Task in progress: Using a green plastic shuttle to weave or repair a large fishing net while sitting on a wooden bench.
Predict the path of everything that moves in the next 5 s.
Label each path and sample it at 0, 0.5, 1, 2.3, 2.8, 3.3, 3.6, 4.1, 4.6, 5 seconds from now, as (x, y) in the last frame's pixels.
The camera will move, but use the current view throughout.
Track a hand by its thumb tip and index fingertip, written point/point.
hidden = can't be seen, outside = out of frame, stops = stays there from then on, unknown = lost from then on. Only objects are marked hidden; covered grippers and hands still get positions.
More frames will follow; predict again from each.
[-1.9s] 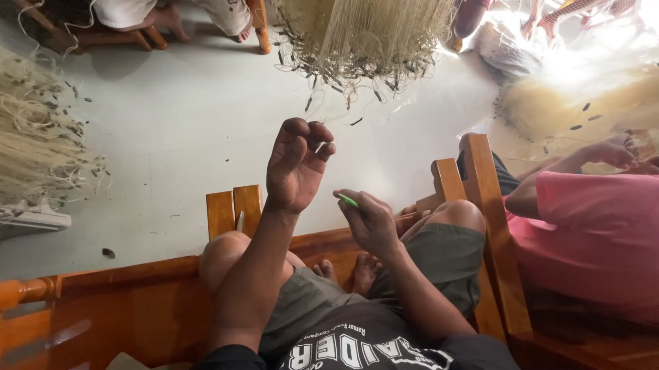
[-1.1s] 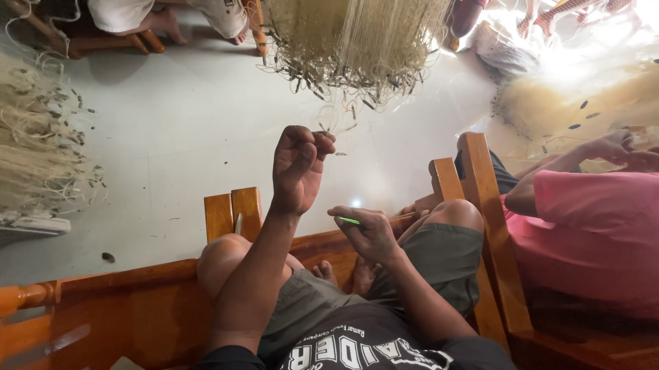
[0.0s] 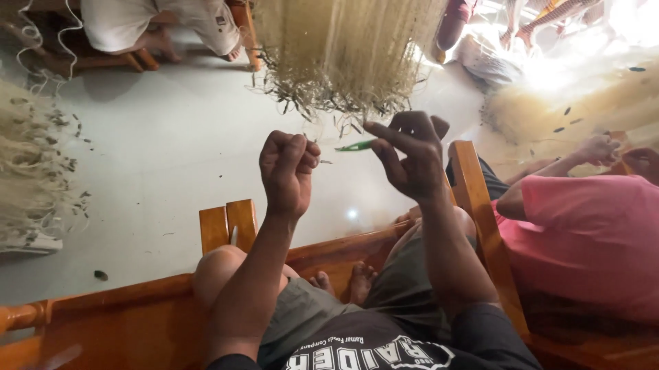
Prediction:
green plastic netting shuttle: (358, 146) (325, 154) (365, 146) (308, 128) (307, 130) (310, 123) (304, 118) (298, 110) (340, 113) (299, 218)
pale fishing net with sinkers: (340, 57) (353, 47) (364, 26) (363, 44) (358, 37) (361, 36) (360, 36) (366, 36) (364, 49) (361, 61)
left hand: (302, 138)/(296, 151) (324, 137)/(319, 141) (314, 119)/(283, 122) (251, 136)/(261, 140) (248, 131)/(254, 134) (237, 140)/(237, 134) (232, 130)/(231, 126) (248, 139)/(252, 134) (296, 141)/(293, 137) (319, 147)/(283, 137)
right hand: (371, 145)/(365, 124) (327, 163)/(331, 133) (365, 166)/(368, 145) (319, 126)/(320, 130) (322, 131)/(330, 144) (324, 131)/(326, 134) (318, 133)/(321, 132) (312, 116)/(310, 115) (331, 118)/(334, 102) (305, 231)/(303, 214)

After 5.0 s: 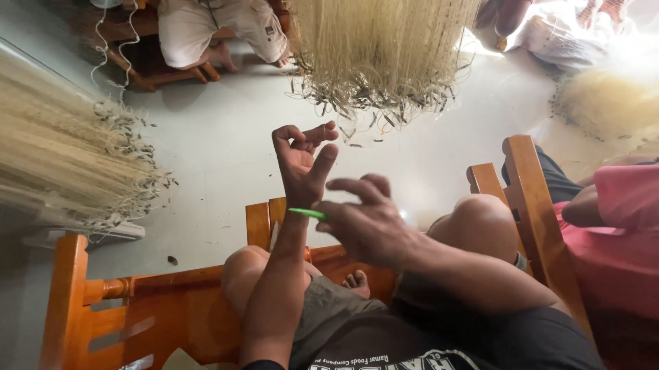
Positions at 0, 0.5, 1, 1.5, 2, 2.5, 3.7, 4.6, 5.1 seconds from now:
green plastic netting shuttle: (311, 214) (356, 153) (344, 159) (362, 143) (343, 197) (360, 196) (333, 152) (349, 177) (334, 135)
pale fishing net with sinkers: (376, 60) (376, 66) (382, 61) (376, 61) (376, 66) (371, 74) (384, 58) (379, 57) (373, 63)
left hand: (336, 146)/(303, 138) (301, 143)/(291, 140) (322, 142)/(307, 146) (293, 139)/(282, 136) (305, 143)/(307, 140) (299, 154)/(301, 155) (340, 143)/(330, 144) (326, 124)/(321, 117) (277, 137)/(285, 144)
right hand: (316, 226)/(315, 210) (370, 158)/(362, 154) (344, 161)/(339, 151) (360, 151)/(354, 135) (351, 193)/(337, 191) (365, 193)/(359, 201) (339, 156)/(338, 135) (348, 178)/(337, 174) (344, 140)/(340, 138)

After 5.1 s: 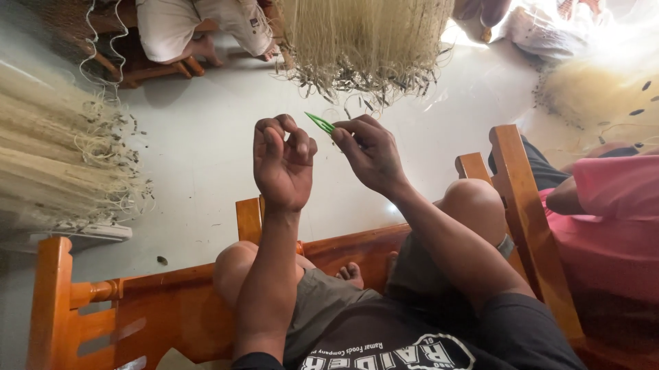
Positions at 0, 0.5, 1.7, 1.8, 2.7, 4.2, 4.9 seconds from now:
green plastic netting shuttle: (324, 125) (325, 124) (339, 111) (343, 106) (394, 196) (388, 140) (503, 137)
pale fishing net with sinkers: (362, 51) (363, 55) (378, 43) (379, 43) (364, 52) (367, 54) (356, 57)
left hand: (267, 129)/(275, 136) (270, 132)/(282, 138) (290, 137)/(301, 141) (293, 137)/(304, 141) (311, 137)/(311, 141) (298, 134)/(286, 135) (281, 135)/(266, 139)
right hand: (335, 131)/(331, 128) (335, 128)/(339, 134) (350, 117)/(346, 109) (354, 115)/(348, 110) (381, 189)/(374, 196) (390, 130)/(373, 113) (407, 141)/(412, 114)

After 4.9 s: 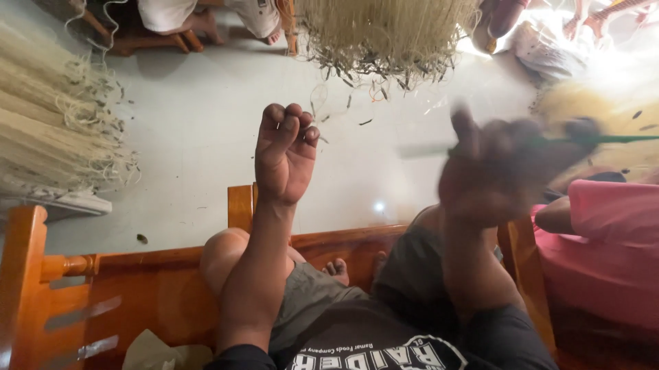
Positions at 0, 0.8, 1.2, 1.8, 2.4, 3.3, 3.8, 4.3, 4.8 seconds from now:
green plastic netting shuttle: (535, 144) (358, 198) (341, 212) (337, 220) (342, 273) (335, 129) (484, 121) (348, 236) (329, 277)
pale fishing net with sinkers: (383, 43) (364, 52) (370, 56) (383, 48) (384, 44) (372, 38) (372, 48) (380, 42) (379, 50)
left hand: (294, 118)/(277, 120) (284, 129)/(278, 129) (302, 132)/(297, 129) (315, 134)/(310, 131) (325, 138)/(302, 133) (321, 118)/(315, 122) (270, 93)/(259, 97) (244, 83)/(228, 89) (281, 86)/(246, 89)
right hand: (432, 138)/(441, 110) (363, 199)/(349, 193) (351, 210)/(337, 207) (349, 219)/(336, 216) (343, 268)/(338, 266) (327, 144)/(347, 98) (469, 134)/(455, 164) (354, 234)/(342, 224) (338, 263)/(310, 263)

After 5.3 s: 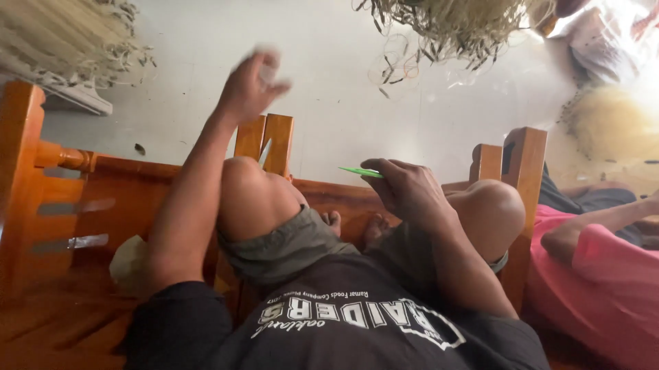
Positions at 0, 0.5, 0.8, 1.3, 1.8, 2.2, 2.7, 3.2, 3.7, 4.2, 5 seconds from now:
green plastic netting shuttle: (364, 172) (332, 194) (346, 180) (366, 163) (453, 139) (408, 132) (364, 192) (357, 202) (414, 201) (449, 235) (523, 240)
green-handled scissors: hidden hidden (183, 126) (407, 97) (395, 89) (393, 125) (356, 194) (344, 194) (398, 210) (418, 237) (492, 210)
pale fishing net with sinkers: (453, 29) (453, 29) (453, 29) outside outside outside outside outside outside outside outside
left hand: (288, 86)/(275, 66) (247, 154)/(243, 150) (170, 109)/(155, 103) (450, 44)/(441, 71) (399, 42)/(405, 69) (400, 33)/(414, 48) outside (324, 17)/outside (360, 25)/(315, 16) outside (412, 74)/(379, 43)
right hand: (368, 178)/(366, 166) (343, 199)/(336, 187) (354, 192)/(350, 167) (369, 173)/(371, 153) (425, 137)/(435, 129) (392, 154)/(417, 111) (361, 202)/(353, 180) (359, 213)/(347, 194) (398, 212)/(374, 186) (406, 264)/(396, 240) (464, 235)/(471, 192)

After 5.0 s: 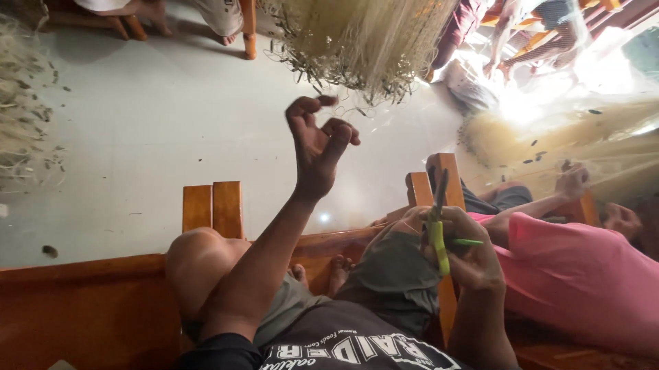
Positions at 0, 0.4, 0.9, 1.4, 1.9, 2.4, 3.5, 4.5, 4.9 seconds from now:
green plastic netting shuttle: (466, 243) (432, 184) (406, 162) (407, 164) (407, 162) (418, 194) (403, 236) (414, 232) (421, 231)
green-handled scissors: (437, 224) (410, 169) (389, 148) (392, 149) (398, 147) (393, 180) (373, 213) (376, 216) (383, 213)
pale fishing net with sinkers: (360, 46) (357, 51) (354, 57) (351, 66) (363, 57) (360, 52) (362, 65) (356, 76) (359, 76)
left hand: (347, 128)/(316, 109) (347, 120)/(327, 117) (343, 128)/(326, 122) (343, 129)/(327, 125) (346, 130)/(329, 123) (341, 113)/(331, 104) (350, 130)/(329, 113) (365, 143)/(341, 117) (358, 135)/(331, 116)
right hand: (422, 251)/(417, 213) (427, 199)/(419, 161) (407, 176)/(397, 140) (414, 173)/(400, 140) (418, 169)/(405, 137) (382, 211)/(381, 176) (367, 247)/(357, 211) (379, 246)/(360, 216) (388, 246)/(365, 212)

